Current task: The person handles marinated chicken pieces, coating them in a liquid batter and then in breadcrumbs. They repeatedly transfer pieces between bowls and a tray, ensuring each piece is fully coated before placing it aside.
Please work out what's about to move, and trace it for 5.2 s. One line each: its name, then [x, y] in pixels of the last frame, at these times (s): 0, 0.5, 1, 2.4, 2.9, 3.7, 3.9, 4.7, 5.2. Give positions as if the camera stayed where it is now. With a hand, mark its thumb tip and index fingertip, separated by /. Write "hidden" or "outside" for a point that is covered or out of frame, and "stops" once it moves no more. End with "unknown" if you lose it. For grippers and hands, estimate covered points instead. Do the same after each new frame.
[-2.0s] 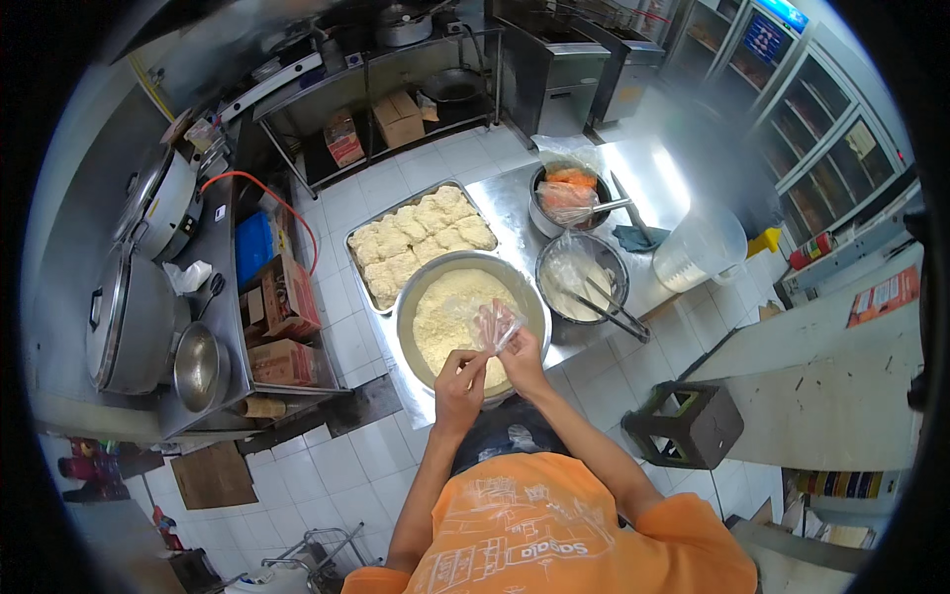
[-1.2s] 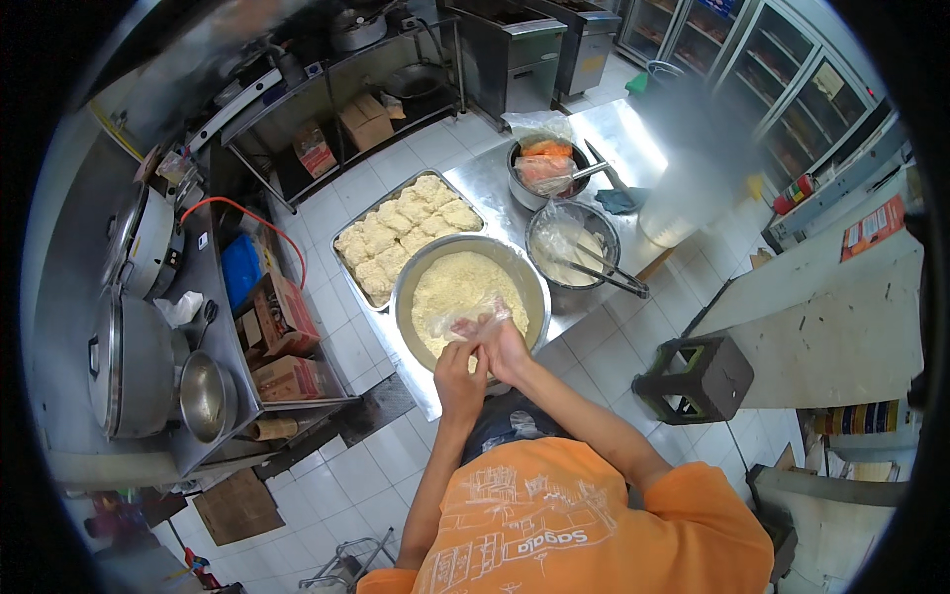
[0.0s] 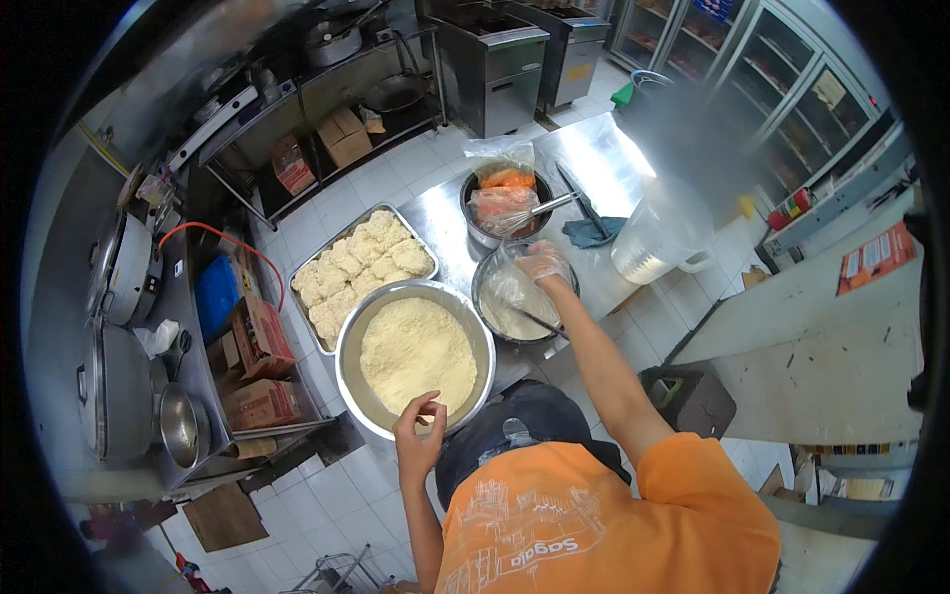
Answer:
left hand: [442, 410]/[436, 394] [456, 364]/[450, 344] [386, 409]/[396, 390] [445, 381]/[423, 353] [344, 392]/[373, 350] [336, 390]/[360, 348] [337, 386]/[370, 345] [319, 399]/[350, 328] [413, 387]/[364, 324]
right hand: [519, 264]/[533, 254] [478, 286]/[482, 275] [417, 404]/[400, 392] [414, 419]/[402, 412] [411, 404]/[408, 388] [402, 428]/[405, 423] [404, 437]/[410, 431] [410, 381]/[406, 371] [402, 394]/[379, 368]

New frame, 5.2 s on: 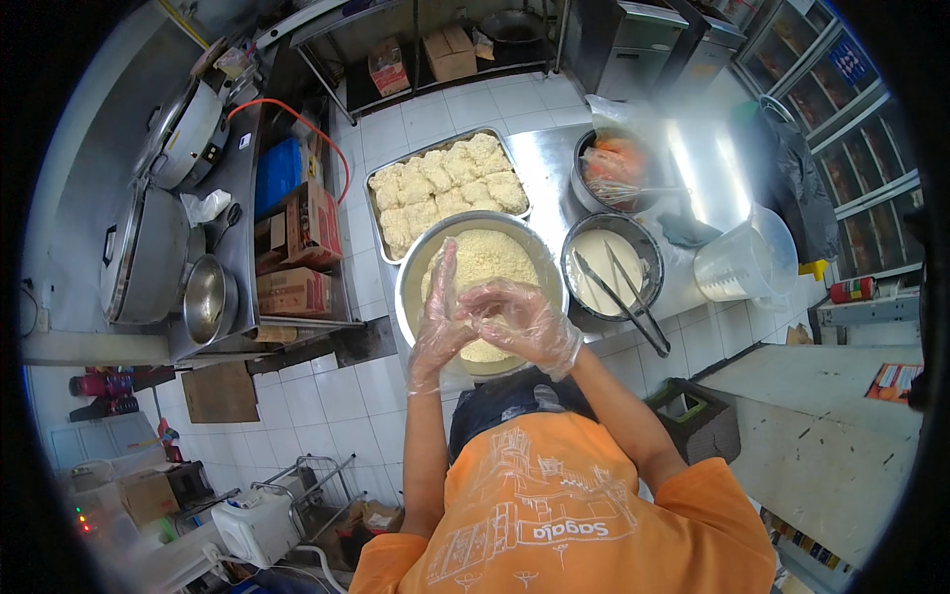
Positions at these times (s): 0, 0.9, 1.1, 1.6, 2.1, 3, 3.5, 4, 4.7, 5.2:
left hand: [493, 330]/[452, 246] [490, 340]/[421, 251] [492, 334]/[425, 251] [500, 332]/[455, 249] [485, 297]/[482, 252] [468, 248]/[464, 219] [471, 246]/[467, 218] [466, 221]/[457, 185] [452, 183]/[434, 151] [455, 312]/[447, 307]
right hand: [480, 333]/[464, 299] [490, 307]/[485, 297] [482, 335]/[476, 325] [496, 322]/[494, 316] [474, 335]/[473, 316] [489, 312]/[489, 301] [497, 308]/[486, 300] [508, 299]/[506, 291] [489, 326]/[480, 306] [630, 317]/[649, 294]

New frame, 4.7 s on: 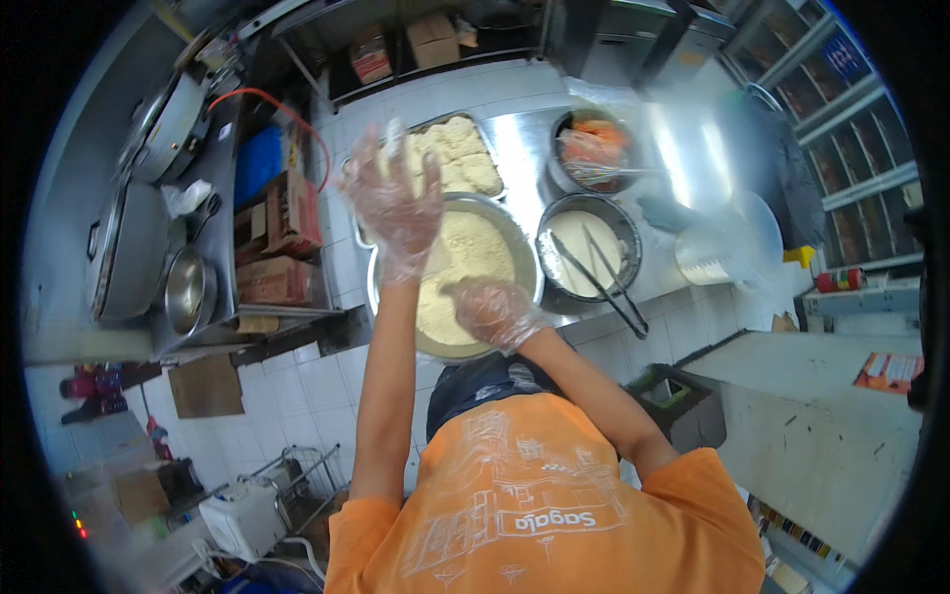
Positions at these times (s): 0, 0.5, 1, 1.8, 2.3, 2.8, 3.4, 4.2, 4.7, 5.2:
black metal tongs: [603, 282] [592, 267] [586, 272] [601, 256] [613, 264] stops
clear plastic chicken bag: [597, 108] [597, 108] [597, 108] [597, 108] [611, 107] [604, 104] [605, 116] [600, 113] [613, 124] [594, 114]
left hand: [420, 162]/[401, 130] [430, 295]/[422, 290] [443, 314]/[438, 305] [444, 317]/[439, 307] [448, 318]/[439, 313] [544, 268]/[530, 262] [585, 139]/[576, 141] [587, 134]/[584, 137] [581, 145]/[581, 146] [580, 137]/[570, 139]
right hand: [461, 307]/[451, 287] [608, 298]/[627, 275] [612, 296]/[616, 294] [643, 275]/[650, 255] [615, 130]/[639, 113] [608, 121]/[603, 124] [607, 117]/[606, 127] [595, 126]/[596, 125] [598, 126]/[598, 128] [599, 125]/[600, 116]

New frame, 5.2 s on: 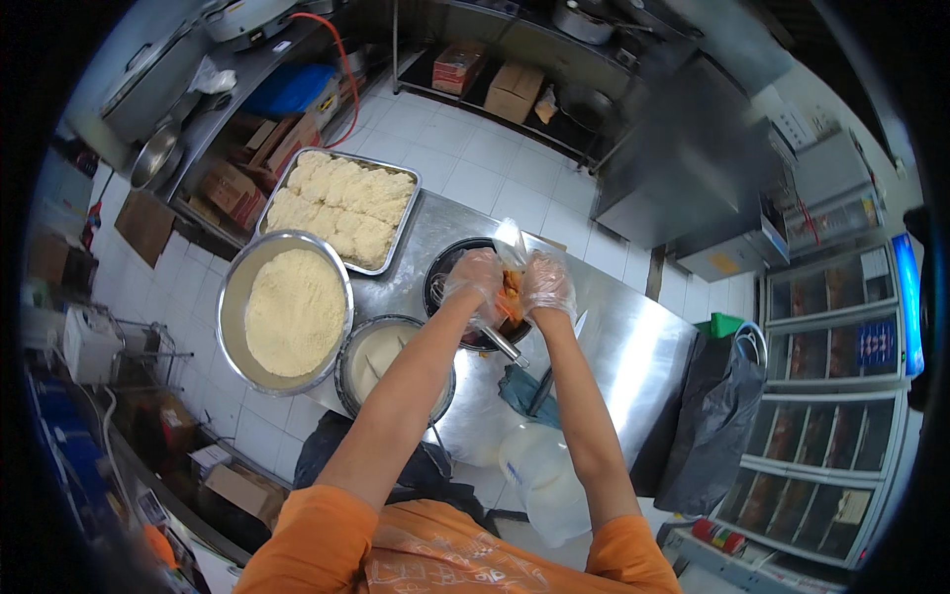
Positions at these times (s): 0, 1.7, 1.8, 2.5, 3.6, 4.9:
clear plastic chicken bag: [514, 258] [530, 278] [530, 278] [544, 267] [550, 295] [550, 295]
handful of marinated chicken: [512, 294] [514, 285] [514, 285] [531, 282] [407, 370] [398, 366]
left hand: [497, 270]/[490, 265] [512, 298]/[506, 307] [515, 296]/[508, 304] [417, 332]/[413, 336] [371, 394]/[375, 380] [380, 363]/[385, 350]
right hand: [522, 271]/[533, 263] [492, 302]/[501, 289] [492, 302]/[501, 288] [522, 290]/[524, 275] [417, 363]/[448, 342] [391, 382]/[428, 350]

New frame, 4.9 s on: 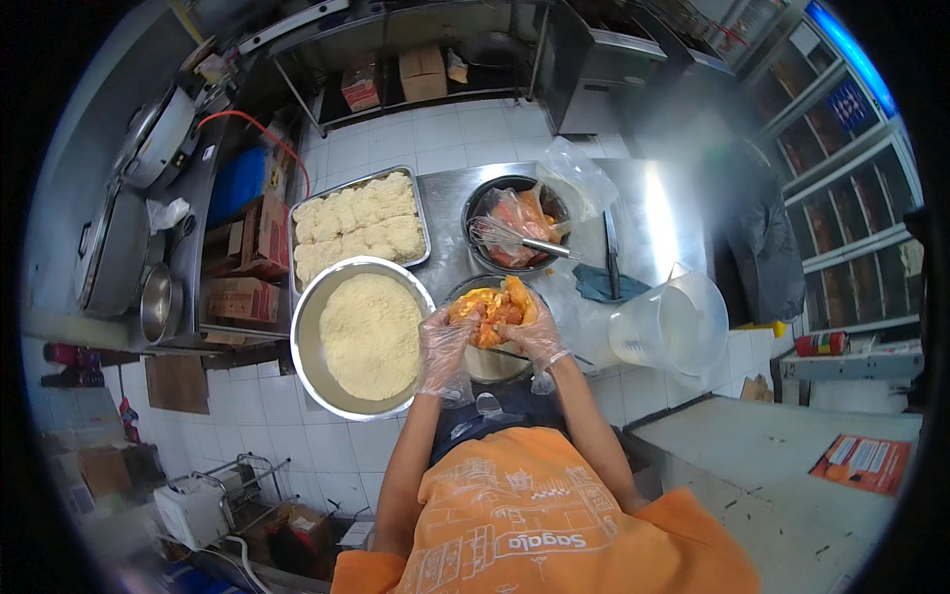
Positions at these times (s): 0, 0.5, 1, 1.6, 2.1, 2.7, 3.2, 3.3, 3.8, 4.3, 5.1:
handful of marinated chicken: [494, 309] [513, 307] [502, 316] [514, 315] [500, 328] [492, 323] [494, 318] [497, 318] [496, 315] [493, 324] [482, 320]
left hand: [479, 315]/[475, 304] [479, 319]/[473, 311] [497, 323]/[489, 312] [488, 324]/[478, 311] [497, 327]/[489, 308] [486, 323]/[483, 314] [491, 321]/[485, 310] [498, 327]/[489, 308] [492, 323]/[489, 311] [468, 315]/[470, 309] [477, 358]/[480, 361]
right hand: [495, 327]/[508, 285] [525, 301]/[528, 289] [502, 308]/[499, 299] [528, 311]/[541, 282] [496, 337]/[501, 291] [504, 330]/[502, 312] [490, 342]/[493, 309] [491, 340]/[498, 308] [503, 327]/[509, 298] [503, 343]/[508, 316] [534, 236]/[531, 229]

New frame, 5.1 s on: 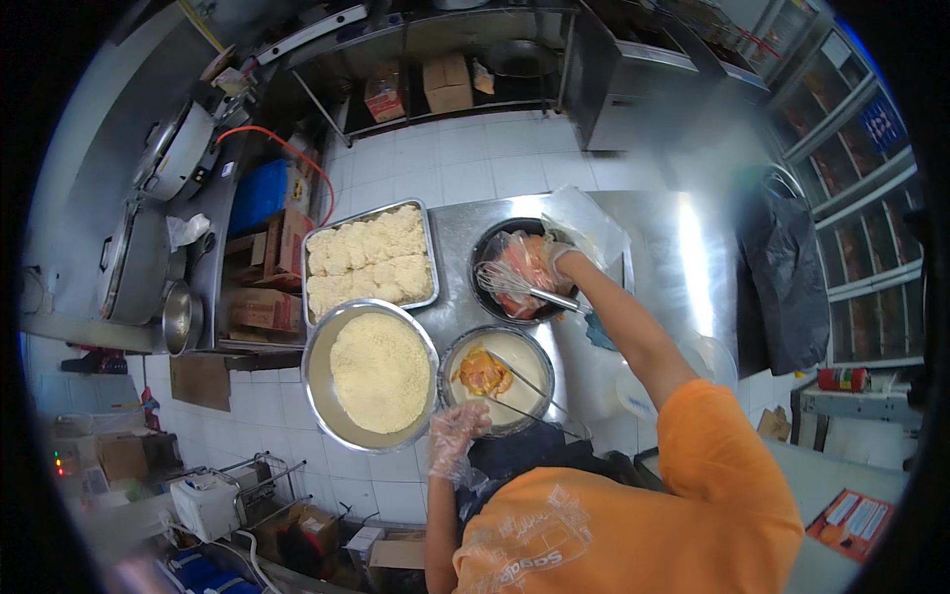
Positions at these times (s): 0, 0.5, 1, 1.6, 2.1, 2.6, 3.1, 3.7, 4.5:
handful of marinated chicken: hidden hidden hidden hidden hidden [568, 310] [525, 387] [549, 379] [517, 369]
left hand: [476, 408]/[481, 407] [479, 413]/[485, 413] [484, 415]/[488, 412] [488, 404]/[492, 403] [477, 405]/[482, 401] [495, 393]/[493, 375] [491, 393]/[489, 377] [506, 388]/[498, 368] [492, 385]/[490, 378]
right hand: [548, 276]/[546, 267] [533, 276]/[530, 263] [522, 266]/[522, 258] [527, 269]/[532, 263] [537, 278]/[539, 272] [549, 306]/[555, 304] [513, 380]/[512, 377] [536, 366]/[539, 346] [520, 372]/[533, 337]

